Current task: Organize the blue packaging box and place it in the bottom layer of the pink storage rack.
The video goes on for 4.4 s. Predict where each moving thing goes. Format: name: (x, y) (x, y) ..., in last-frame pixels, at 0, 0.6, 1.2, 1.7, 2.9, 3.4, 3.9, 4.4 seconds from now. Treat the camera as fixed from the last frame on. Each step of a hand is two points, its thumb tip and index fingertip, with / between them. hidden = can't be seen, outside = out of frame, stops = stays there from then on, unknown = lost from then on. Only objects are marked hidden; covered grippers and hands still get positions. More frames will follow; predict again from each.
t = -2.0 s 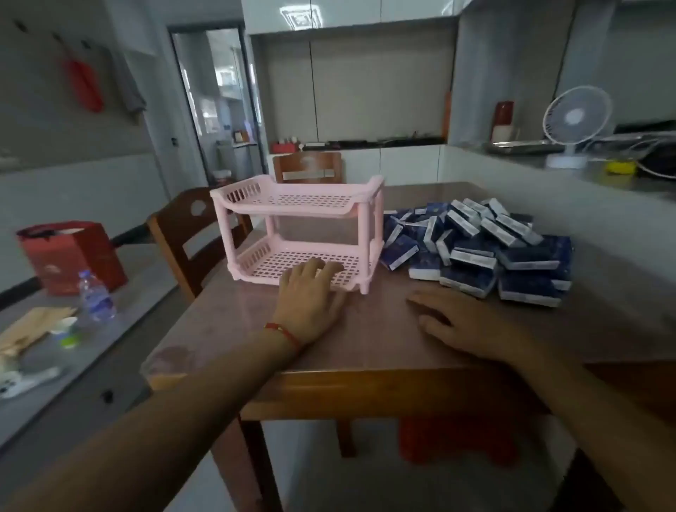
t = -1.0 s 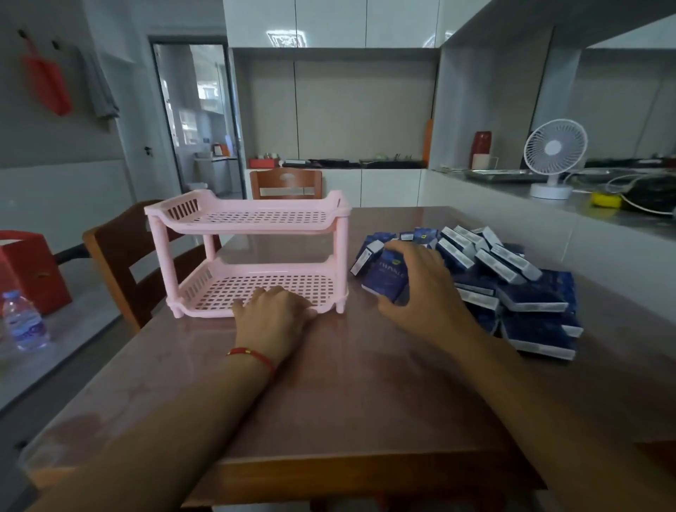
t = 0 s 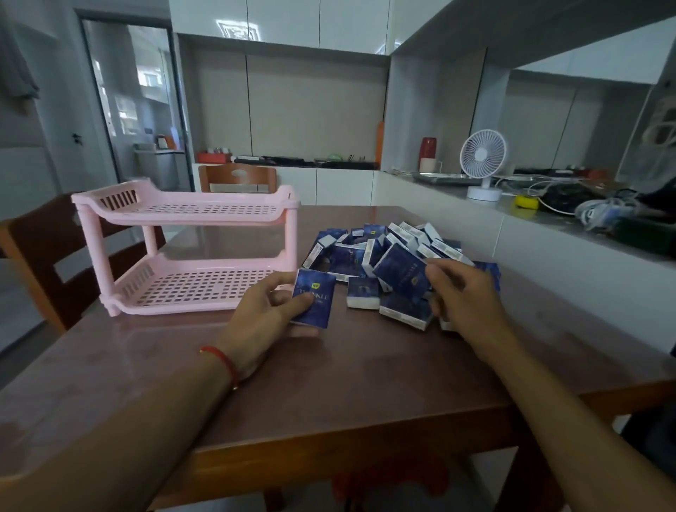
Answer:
blue packaging box: (313, 298) (243, 299) (234, 245) (264, 250) stops
blue packaging box: (404, 271) (271, 315) (236, 267) (265, 266) (267, 267) (261, 260) stops
blue packaging box: (407, 309) (407, 309) (407, 309) (407, 309) (407, 309) (399, 310) (392, 310) (372, 314)
left hand: (312, 297)/(312, 281) (244, 328)/(261, 300) (241, 273)/(242, 242) (266, 270)/(268, 244) (262, 278)/(249, 239) (307, 306)/(301, 298) (387, 331)/(389, 282) (370, 316)/(369, 295)
right hand: (432, 265)/(421, 264) (280, 291)/(278, 280) (323, 270)/(321, 258) (318, 281)/(315, 266) (319, 284)/(314, 272) (362, 292)/(369, 274) (406, 293)/(398, 307) (464, 331)/(455, 305)

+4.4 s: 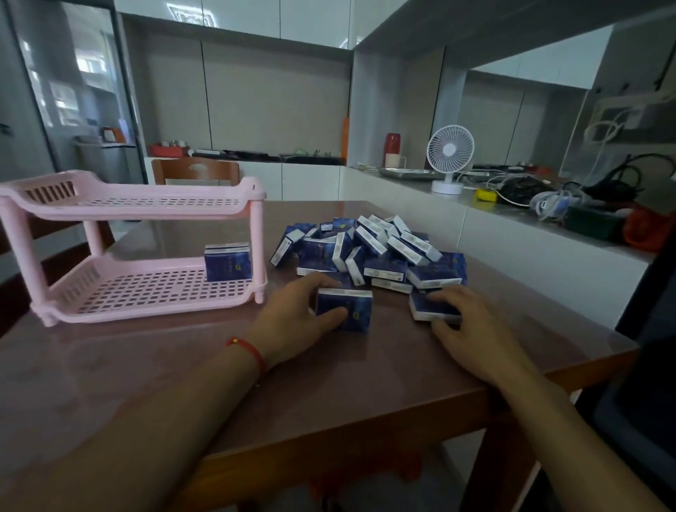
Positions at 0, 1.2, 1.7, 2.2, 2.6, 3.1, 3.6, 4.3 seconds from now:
blue packaging box: (344, 309) (336, 295) (174, 259) (221, 259) stops
blue packaging box: (431, 306) (335, 312) (178, 288) (223, 280) (226, 279) (230, 276) (228, 276) (222, 271)
left hand: (342, 311)/(340, 290) (342, 333)/(338, 287) (183, 287)/(182, 258) (221, 281)/(218, 260) (218, 294)/(204, 248) (223, 287)/(207, 247) (214, 287)/(200, 243) (270, 318)/(288, 303)
right hand: (435, 321)/(425, 295) (345, 322)/(352, 279) (289, 278)/(288, 250) (285, 250)/(275, 249) (283, 246)/(276, 244) (282, 251)/(273, 251) (298, 246)/(286, 243) (317, 287)/(339, 273)

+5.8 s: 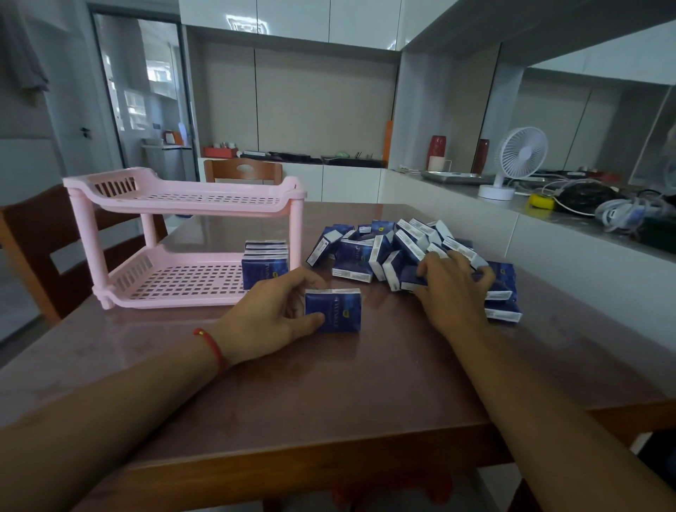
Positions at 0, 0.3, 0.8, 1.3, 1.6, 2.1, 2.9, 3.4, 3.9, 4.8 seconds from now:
blue packaging box: (333, 309) (327, 308) (305, 300) (262, 250) (247, 252) (256, 263) stops
blue packaging box: (414, 278) (408, 260) (332, 311) (252, 272) (244, 273) (254, 280) stops
left hand: (322, 315)/(324, 285) (317, 312)/(325, 283) (329, 319)/(329, 294) (248, 273)/(260, 249) (238, 271)/(246, 249) (254, 289)/(248, 249) (240, 287)/(251, 256) (239, 296)/(257, 268) (247, 213)/(275, 246) (224, 222)/(242, 233)
right hand: (417, 286)/(421, 271) (388, 270)/(414, 233) (321, 343)/(315, 282) (346, 295)/(339, 276) (346, 296)/(337, 282) (343, 299)/(333, 289) (283, 298)/(287, 249) (276, 294)/(275, 257) (266, 294)/(269, 252) (267, 298)/(283, 245)

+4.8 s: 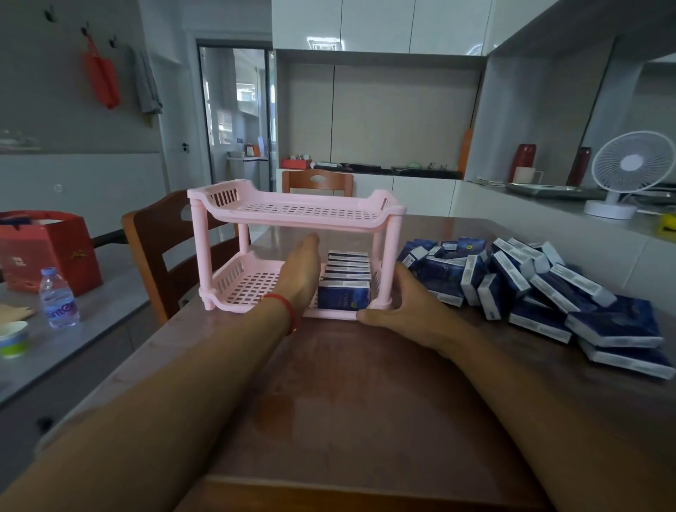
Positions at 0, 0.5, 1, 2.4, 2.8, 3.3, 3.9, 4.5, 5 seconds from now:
blue packaging box: (613, 327) (626, 320) (640, 313) (503, 338) (496, 343) (329, 294) (310, 251) stops
blue packaging box: (628, 358) (628, 358) (628, 358) (517, 371) (501, 372) (335, 327) (307, 267) (310, 267) (313, 271)
left hand: (316, 234)/(331, 246) (418, 330)/(421, 335) (504, 346)/(518, 335) (521, 379)/(505, 342) (507, 394)/(500, 331) (338, 335)/(344, 290) (301, 275)/(305, 251) (304, 267)/(301, 246) (293, 272)/(295, 232)
right hand: (354, 315)/(371, 260) (577, 338)/(594, 321) (635, 318)/(639, 307) (531, 343)/(531, 323) (506, 376)/(503, 327) (407, 316)/(412, 291) (411, 302)/(410, 288) (408, 303)/(406, 292) (416, 301)/(412, 293)

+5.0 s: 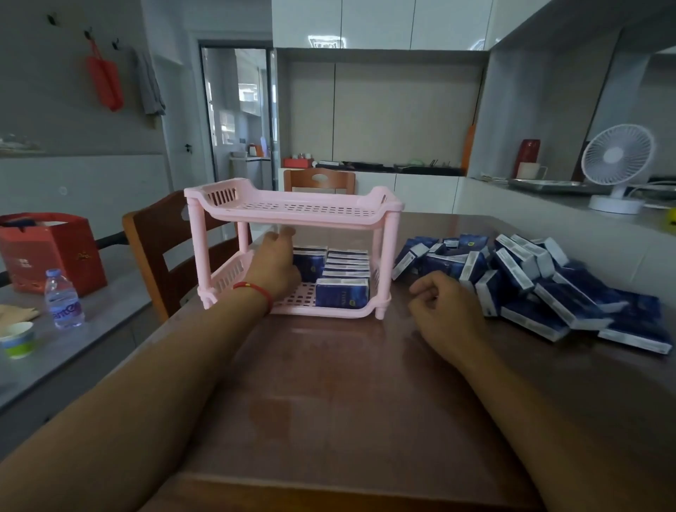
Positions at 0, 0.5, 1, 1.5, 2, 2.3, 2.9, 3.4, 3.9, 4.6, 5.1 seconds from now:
blue packaging box: (573, 304) (573, 304) (567, 306) (517, 317) (497, 326) (491, 328) (481, 312) (472, 319) (272, 250) (303, 260) (304, 258)
blue packaging box: (591, 288) (591, 288) (591, 288) (586, 291) (580, 293) (591, 285) (492, 336) (476, 347) (275, 278) (300, 277) (301, 275)
left hand: (292, 270)/(294, 231) (388, 326)/(388, 314) (483, 334)/(492, 317) (491, 319)/(489, 292) (476, 327)/(471, 305) (468, 326)/(465, 305) (498, 355)/(476, 313) (473, 357)/(474, 317) (274, 286)/(275, 248) (297, 281)/(300, 249) (299, 284)/(290, 248)
right hand: (416, 298)/(412, 291) (462, 290)/(463, 278) (566, 328)/(556, 288) (565, 300)/(550, 285) (603, 322)/(602, 298) (644, 288)/(643, 275) (517, 327)/(511, 306) (495, 349)/(492, 305) (414, 273)/(405, 251) (401, 297)/(394, 270) (397, 301)/(388, 274)

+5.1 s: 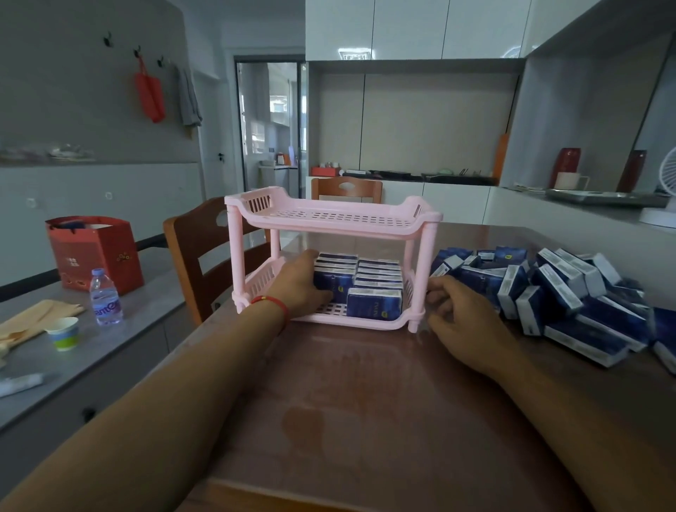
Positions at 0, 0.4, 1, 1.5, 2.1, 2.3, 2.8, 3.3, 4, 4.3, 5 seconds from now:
blue packaging box: (665, 340) (665, 340) (665, 340) (665, 340) (571, 355) (543, 358) (543, 351) (510, 342) (395, 324) (389, 323) (323, 274)
blue packaging box: hidden hidden hidden hidden outside outside outside (627, 362) (406, 378) (395, 373) (319, 297)
left hand: (330, 292)/(321, 256) (321, 298)/(314, 249) (484, 362)/(483, 337) (569, 366)/(580, 344) (628, 366)/(599, 314) (582, 357)/(587, 321) (566, 356)/(579, 325) (530, 382)/(562, 341) (402, 388)/(416, 333) (389, 380)/(389, 331) (319, 303)/(318, 271)
right hand: (431, 314)/(422, 285) (438, 310)/(429, 287) (531, 317)/(526, 305) outside (621, 404)/(637, 335) (657, 340)/(652, 318) outside (626, 397)/(620, 331) (417, 367)/(423, 309) (404, 357)/(403, 323) (416, 339)/(408, 327)

